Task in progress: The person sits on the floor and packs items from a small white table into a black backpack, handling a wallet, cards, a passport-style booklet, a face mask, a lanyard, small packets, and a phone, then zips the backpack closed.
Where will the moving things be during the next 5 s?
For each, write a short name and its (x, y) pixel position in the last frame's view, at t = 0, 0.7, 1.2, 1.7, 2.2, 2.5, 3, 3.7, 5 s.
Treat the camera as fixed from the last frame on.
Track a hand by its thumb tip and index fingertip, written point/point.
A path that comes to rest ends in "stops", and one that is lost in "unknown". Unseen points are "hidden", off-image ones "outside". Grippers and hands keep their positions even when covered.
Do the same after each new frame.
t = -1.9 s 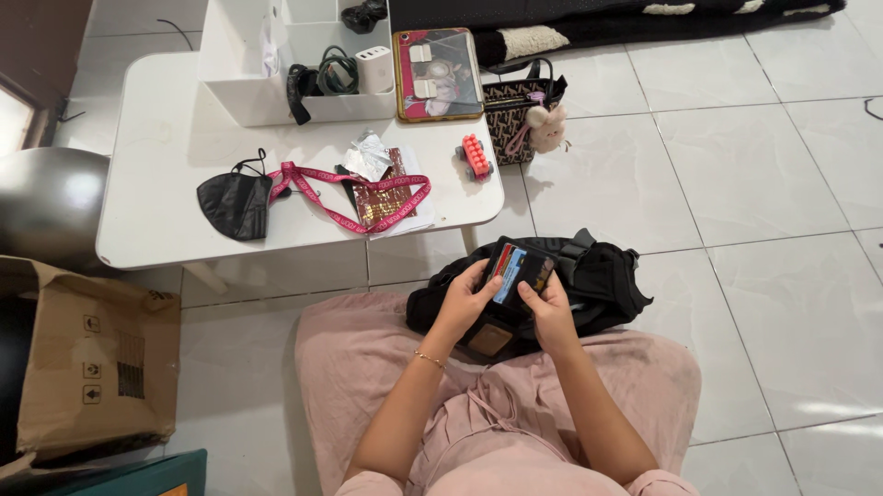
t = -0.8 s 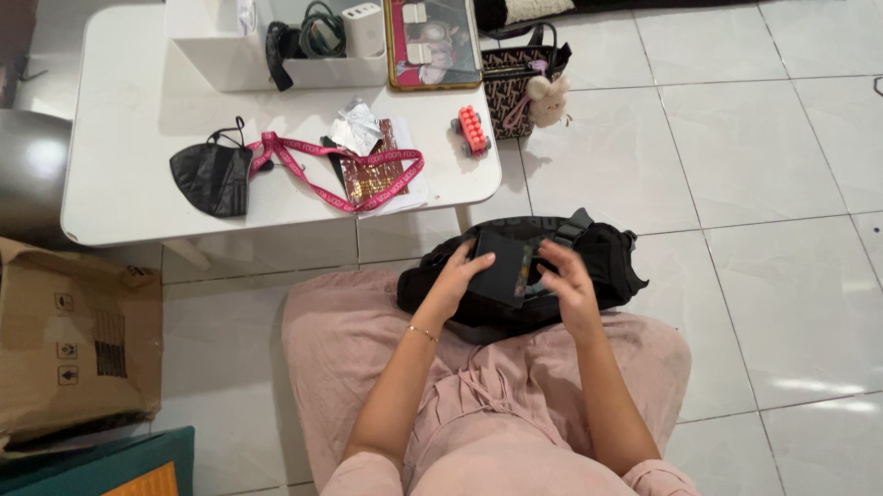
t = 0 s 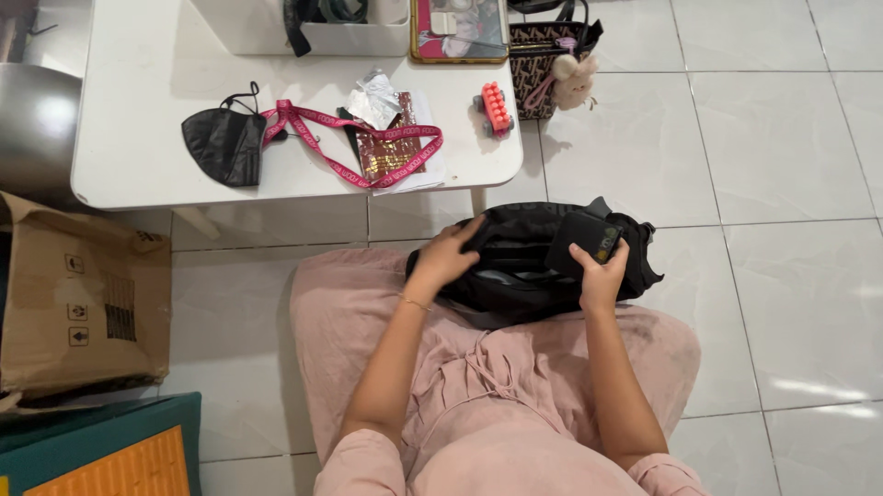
black wallet: (585, 244) (601, 244) (530, 282) (494, 272) (582, 240) (624, 249) (594, 250) (584, 266) hidden
black backpack: (531, 265) (539, 260) (545, 245) (541, 252) (541, 255) (532, 259) (525, 256) (528, 254) (533, 247)
left hand: (472, 258)/(477, 217) (489, 312)/(487, 298) (474, 289)/(497, 246) (464, 272)/(484, 250) (503, 270)/(519, 256) (559, 329)/(565, 321) (535, 299)/(532, 293) (543, 282)/(553, 254) (548, 295)/(545, 267)
right hand: (571, 245)/(602, 230) (580, 254)/(622, 235) (540, 304)/(532, 267) (511, 294)/(506, 264) (573, 259)/(601, 225) (617, 264)/(652, 236) (584, 255)/(609, 231) (595, 273)/(593, 250) (568, 290)/(553, 265)

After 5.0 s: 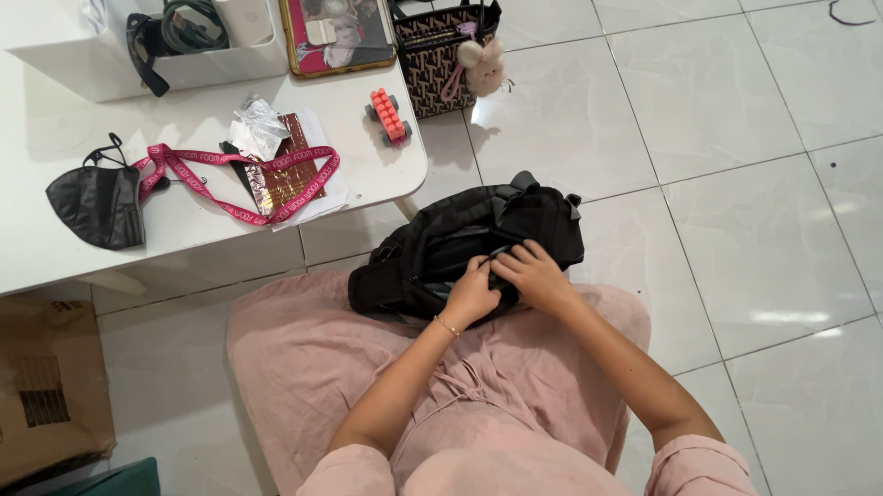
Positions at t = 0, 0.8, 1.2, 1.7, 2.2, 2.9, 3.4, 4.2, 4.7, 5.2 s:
black backpack: (466, 251) (468, 259) (473, 267) (471, 264) (478, 265) (476, 279) stops
black face mask: (97, 205) (97, 205) (97, 205) (97, 205) (97, 205) (97, 205) (97, 205) (97, 205) (114, 198) (226, 178)
pink lanyard: (235, 178) (235, 178) (235, 178) (235, 178) (235, 178) (235, 178) (236, 176) (201, 190) (257, 196) (300, 211)
blue and silver foil packets: (257, 130) (257, 130) (257, 130) (257, 130) (257, 130) (257, 130) (257, 130) (268, 111) (310, 98) (310, 98)
left hand: (499, 292)/(492, 263) (502, 284)/(503, 271) (508, 306)/(521, 287) (513, 313)/(534, 300) (514, 340)/(526, 320) (430, 241)/(432, 224) (263, 226)/(261, 211) (281, 232)/(276, 210) (190, 205)/(191, 200) (271, 217)/(260, 191)
right hand: (517, 283)/(496, 262) (569, 257)/(581, 229) (570, 264)/(568, 239) (553, 282)/(545, 282) (557, 308)/(555, 301) (464, 279)/(453, 258) (363, 219)/(351, 183) (364, 185)/(366, 179) (356, 206)/(359, 197) (401, 230)/(399, 208)

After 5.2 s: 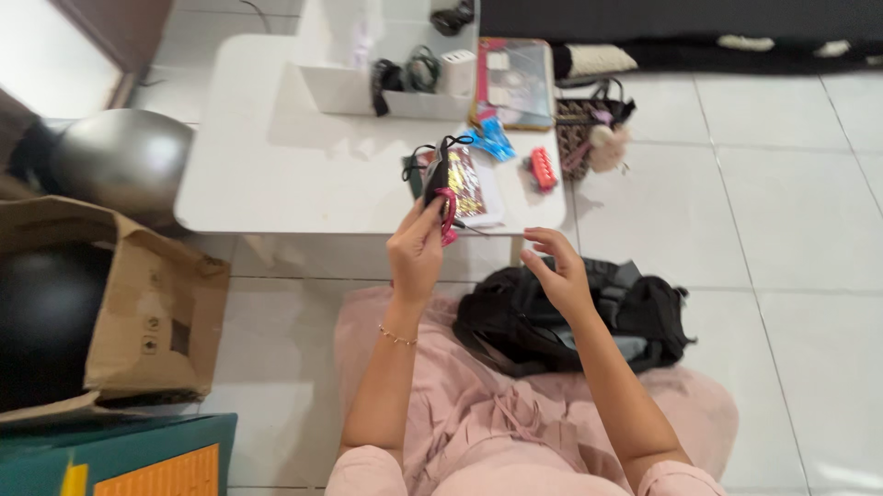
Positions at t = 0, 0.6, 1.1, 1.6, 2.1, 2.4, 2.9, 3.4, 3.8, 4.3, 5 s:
black face mask: (436, 176) (571, 270) (587, 293) (585, 299) (571, 286) (547, 298) (572, 299) (596, 300) (547, 324) hidden hidden
pink lanyard: (447, 218) (472, 263) stops
left hand: (437, 215)/(438, 193) (531, 282)/(544, 261) (556, 294)/(561, 279) (555, 319)/(556, 309) (544, 286)/(553, 288) (538, 282)/(550, 283) (551, 298)/(560, 297) (538, 323)/(538, 321) (520, 338)/(531, 313) (518, 332)/(533, 310) (511, 302)/(523, 301)
right hand: (524, 254)/(526, 235) (591, 281)/(584, 250) (604, 294)/(604, 280) (590, 300)/(595, 295) (585, 295)/(584, 290) (569, 327)/(567, 318) (575, 304)/(586, 289) (601, 310)/(610, 297) (550, 343)/(551, 324) (559, 333)/(559, 303) (558, 323)/(562, 314)

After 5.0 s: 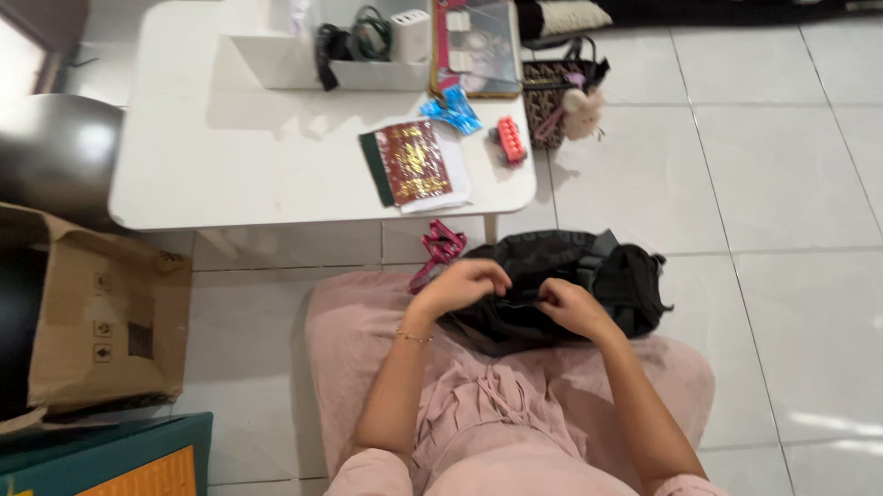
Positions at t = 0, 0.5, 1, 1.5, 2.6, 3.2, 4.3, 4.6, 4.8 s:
black backpack: (549, 287) (554, 310) stops
red passport with white papers: (418, 163) (436, 164) (427, 175) (431, 189) (356, 202) (350, 205) (531, 260) stops
dark green booklet: (375, 168) (394, 145) (398, 144) (429, 137) (421, 173) (432, 157) (636, 248) (652, 247) (624, 253)
left hand: (490, 287)/(502, 285) (433, 166)/(389, 160) (417, 178)/(389, 158) (409, 194)/(396, 180) (335, 213)/(328, 201) (329, 216)/(322, 201) (503, 254)/(510, 245) stops
right hand: (539, 304)/(543, 296) (514, 264)/(521, 258) (517, 245)/(515, 243) (476, 199)/(448, 210) (436, 203)/(462, 199) (433, 188)/(452, 175) (624, 276)/(640, 269) (640, 273)/(656, 269) (621, 278)/(638, 268)

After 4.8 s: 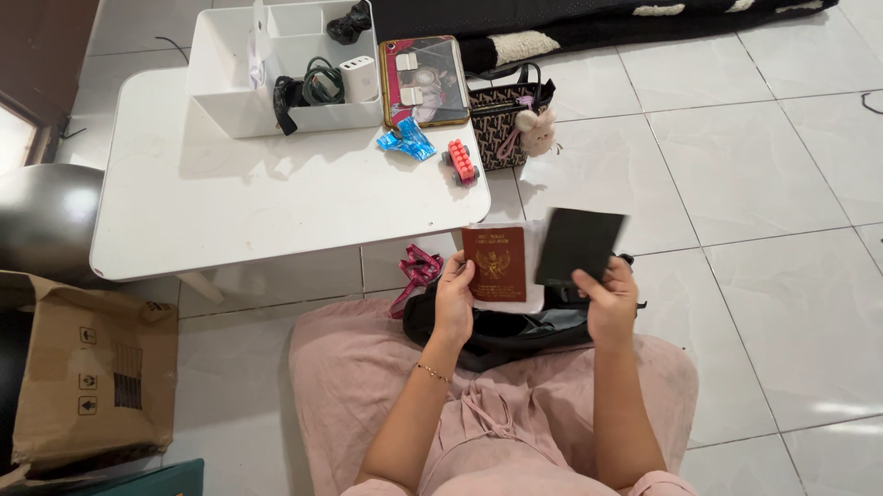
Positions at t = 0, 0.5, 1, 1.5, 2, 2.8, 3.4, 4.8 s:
black backpack: (521, 322) (521, 322) (521, 322) (516, 297) (523, 299) (511, 297) (520, 287) (520, 304)
red passport with white papers: (497, 265) (508, 266) (519, 280) (570, 269) (602, 254) (607, 257) (505, 279) (528, 271)
dark green booklet: (578, 248) (539, 256) hidden hidden hidden hidden hidden hidden
left hand: (469, 264)/(475, 253) (483, 264)/(491, 254) (505, 278)/(504, 265) (491, 317)/(496, 309) (489, 341)/(505, 324) (517, 332)/(518, 330) (486, 275)/(506, 248) (500, 325)/(508, 296)
right hand: (579, 273)/(593, 260) (535, 280)/(532, 264) (528, 281)/(530, 261) (566, 279)/(573, 264) (601, 262)/(609, 251) (605, 265)/(607, 257) (526, 287)/(512, 276) (539, 281)/(537, 274)

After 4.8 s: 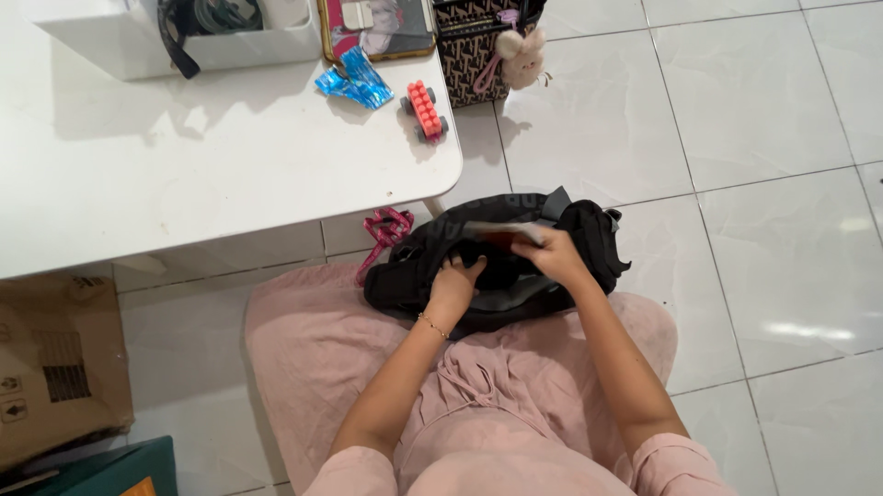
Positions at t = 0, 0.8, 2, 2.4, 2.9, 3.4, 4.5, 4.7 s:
red passport with white papers: (502, 234) (476, 249) hidden hidden hidden hidden hidden hidden
blue and silver foil packets: (355, 80) (355, 80) (355, 80) (355, 80) (360, 98) (484, 262) (501, 285) (499, 287)
left hand: (474, 287)/(482, 256) (469, 295)/(478, 270) (434, 272)/(440, 249) (430, 243)/(438, 234) (367, 133)/(372, 123) (471, 264)/(471, 239) (483, 290)/(491, 275) (487, 283)/(494, 273)
right hand: (514, 246)/(512, 238) (501, 252)/(493, 247) (571, 220)/(565, 201) (571, 175)/(577, 164) (493, 224)/(497, 213) (500, 270)/(499, 252) (521, 275)/(516, 273) (518, 273)/(511, 269)

